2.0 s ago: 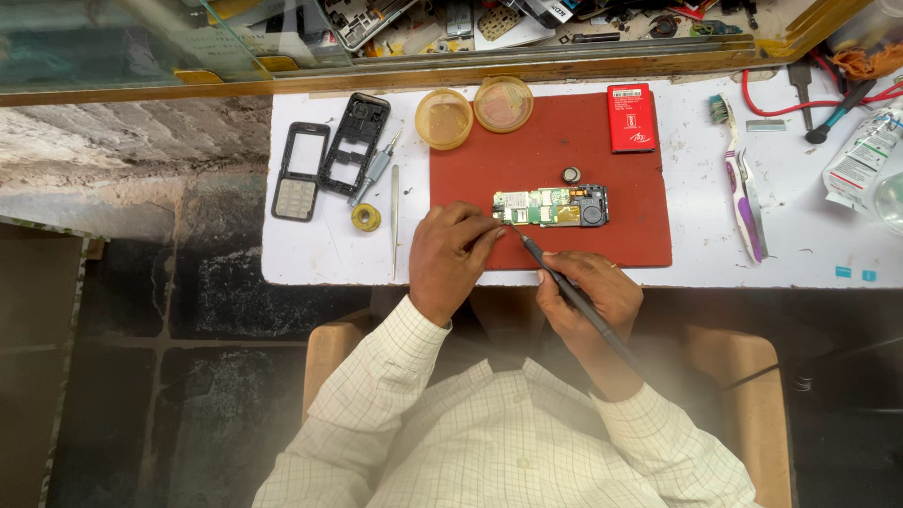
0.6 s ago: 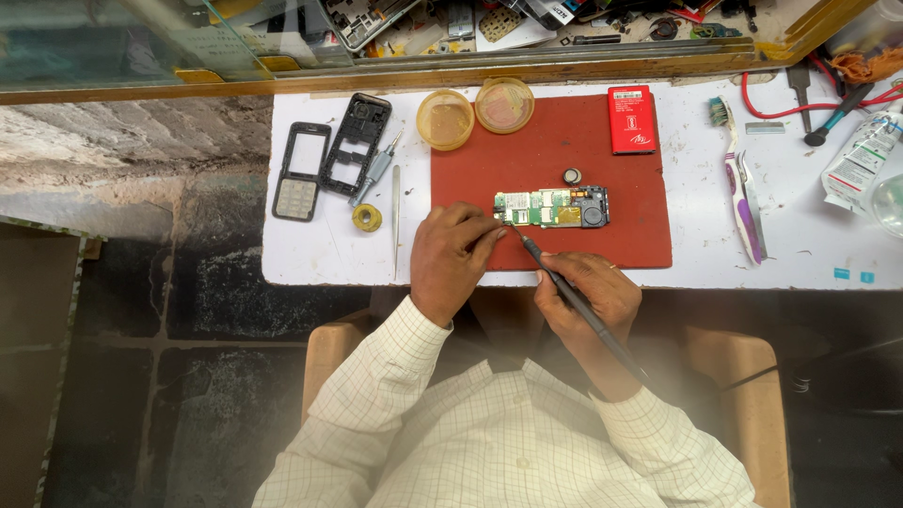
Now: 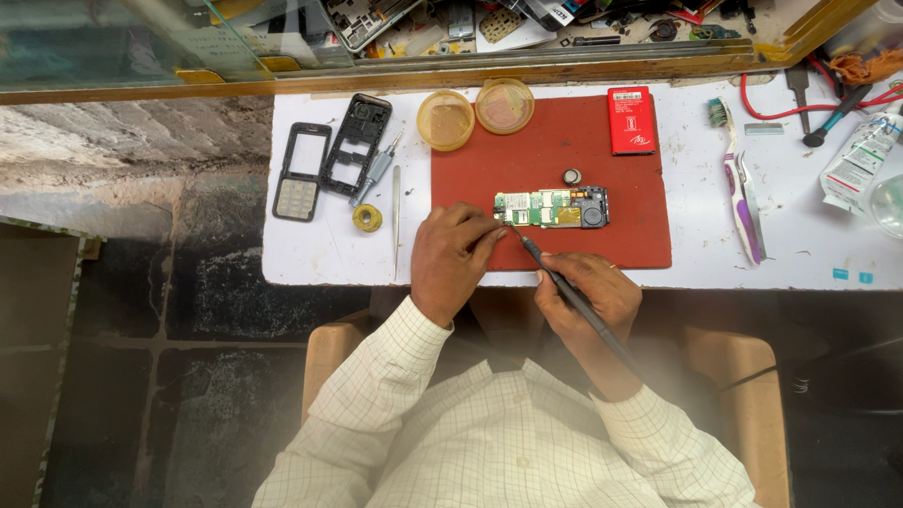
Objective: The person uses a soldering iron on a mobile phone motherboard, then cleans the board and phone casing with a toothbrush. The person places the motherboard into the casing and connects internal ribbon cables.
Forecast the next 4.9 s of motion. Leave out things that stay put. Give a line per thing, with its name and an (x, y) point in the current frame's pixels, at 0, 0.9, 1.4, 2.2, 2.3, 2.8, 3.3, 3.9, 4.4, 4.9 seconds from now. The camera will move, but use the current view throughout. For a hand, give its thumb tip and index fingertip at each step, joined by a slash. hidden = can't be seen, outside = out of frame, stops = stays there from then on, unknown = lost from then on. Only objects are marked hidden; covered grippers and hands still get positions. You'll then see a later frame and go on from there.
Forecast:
dark grey soldering iron: (576, 299) (581, 300) (576, 299) (581, 299) (585, 299) (595, 296) (594, 298) (619, 274) (593, 266) (589, 272)
left hand: (502, 232)/(497, 223) (504, 232)/(499, 225) (503, 231)/(498, 224) (502, 231)/(497, 224) (502, 232)/(497, 225) (503, 234)/(497, 223) (501, 234)/(495, 231) (511, 257)/(518, 248) (509, 272)/(523, 257) (526, 265)/(519, 252)
right hand: (542, 270)/(549, 256) (547, 271)/(554, 255) (544, 270)/(549, 256) (548, 270)/(554, 255) (553, 272)/(558, 256) (565, 271)/(570, 255) (562, 272)/(567, 257) (589, 246)/(579, 227) (543, 253)/(549, 232) (544, 253)/(553, 233)

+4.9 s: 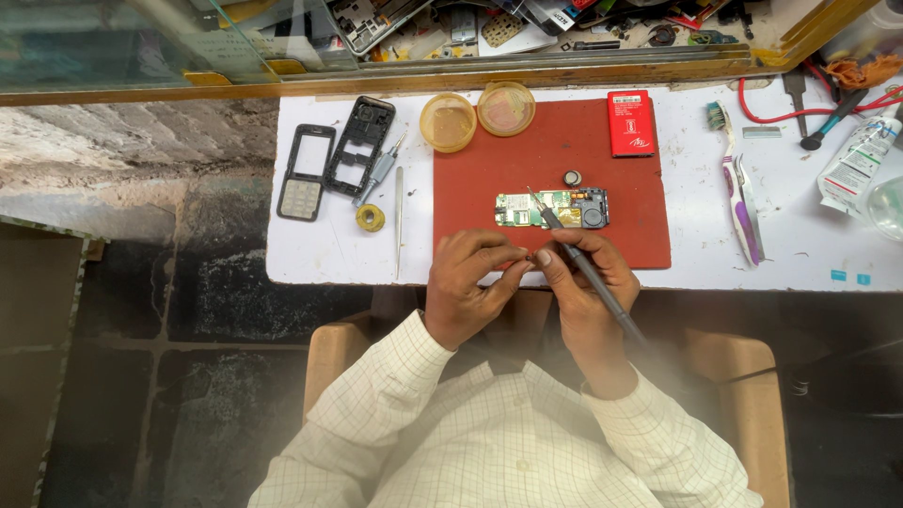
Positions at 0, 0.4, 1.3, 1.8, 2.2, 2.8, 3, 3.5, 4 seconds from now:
dark grey soldering iron: (590, 274) (586, 278) (651, 295) (700, 320) (748, 325) (705, 279) (688, 270) (668, 270) (638, 291)
left hand: (527, 267)/(520, 254) (519, 273)/(515, 263) (488, 235)/(485, 227) (476, 220)/(474, 219) (474, 211)/(472, 207) (493, 238)/(487, 231) (495, 239)/(491, 232) (501, 235)/(498, 229) (505, 237)/(500, 232)
right hand: (545, 254)/(554, 235) (540, 265)/(548, 244) (623, 280)/(611, 253) (677, 304)/(661, 273) (758, 320)/(718, 278) (732, 265)/(693, 258) (724, 260)/(684, 252) (692, 266)/(663, 252) (615, 272)/(610, 261)

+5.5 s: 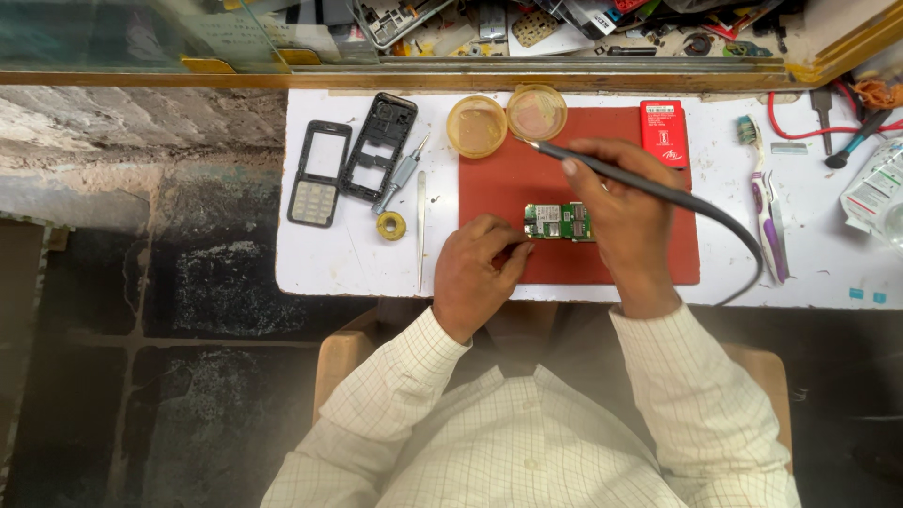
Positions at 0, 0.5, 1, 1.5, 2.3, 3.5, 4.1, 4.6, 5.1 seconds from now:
dark grey soldering iron: (610, 171) (624, 253) (551, 246) (503, 272) (500, 269) (585, 233) (521, 248) (502, 243) (500, 242)
left hand: (529, 246)/(525, 245) (520, 268)/(516, 262) (419, 278)/(411, 270) (384, 252)/(377, 246) stops
right hand: (570, 166)/(578, 148) (593, 243)/(601, 225) (510, 226)/(515, 212) (455, 259)/(459, 241) (452, 257)/(456, 239) (577, 219)/(563, 221) (487, 240)/(482, 229) (454, 233)/(455, 225) (456, 234)/(455, 226)

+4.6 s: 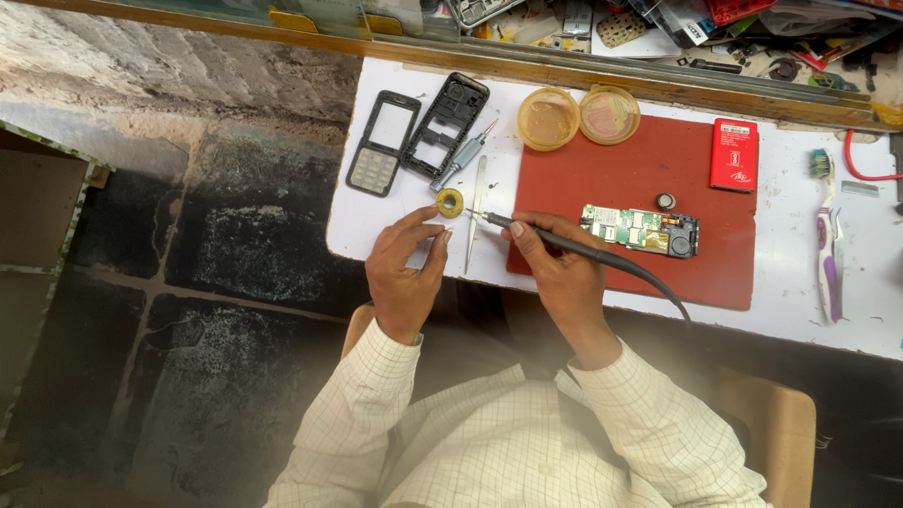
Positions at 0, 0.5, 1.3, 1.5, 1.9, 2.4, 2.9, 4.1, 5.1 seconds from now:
dark grey soldering iron: (562, 243) (560, 242) (564, 240) (564, 240) (594, 229) (657, 263) (715, 328) (662, 323) (659, 314)
left hand: (445, 235)/(441, 230) (445, 235)/(441, 230) (444, 235)/(440, 230) (444, 235)/(440, 230) (443, 238)/(439, 233) (475, 247)/(469, 238) (590, 249)/(587, 244) stops
right hand: (515, 226)/(515, 219) (517, 227)/(514, 220) (520, 224)/(515, 219) (520, 225)/(517, 218) (574, 218)/(560, 217) (654, 251)/(638, 246) (694, 312)/(696, 296) (634, 292)/(649, 281) (635, 293)/(647, 281)

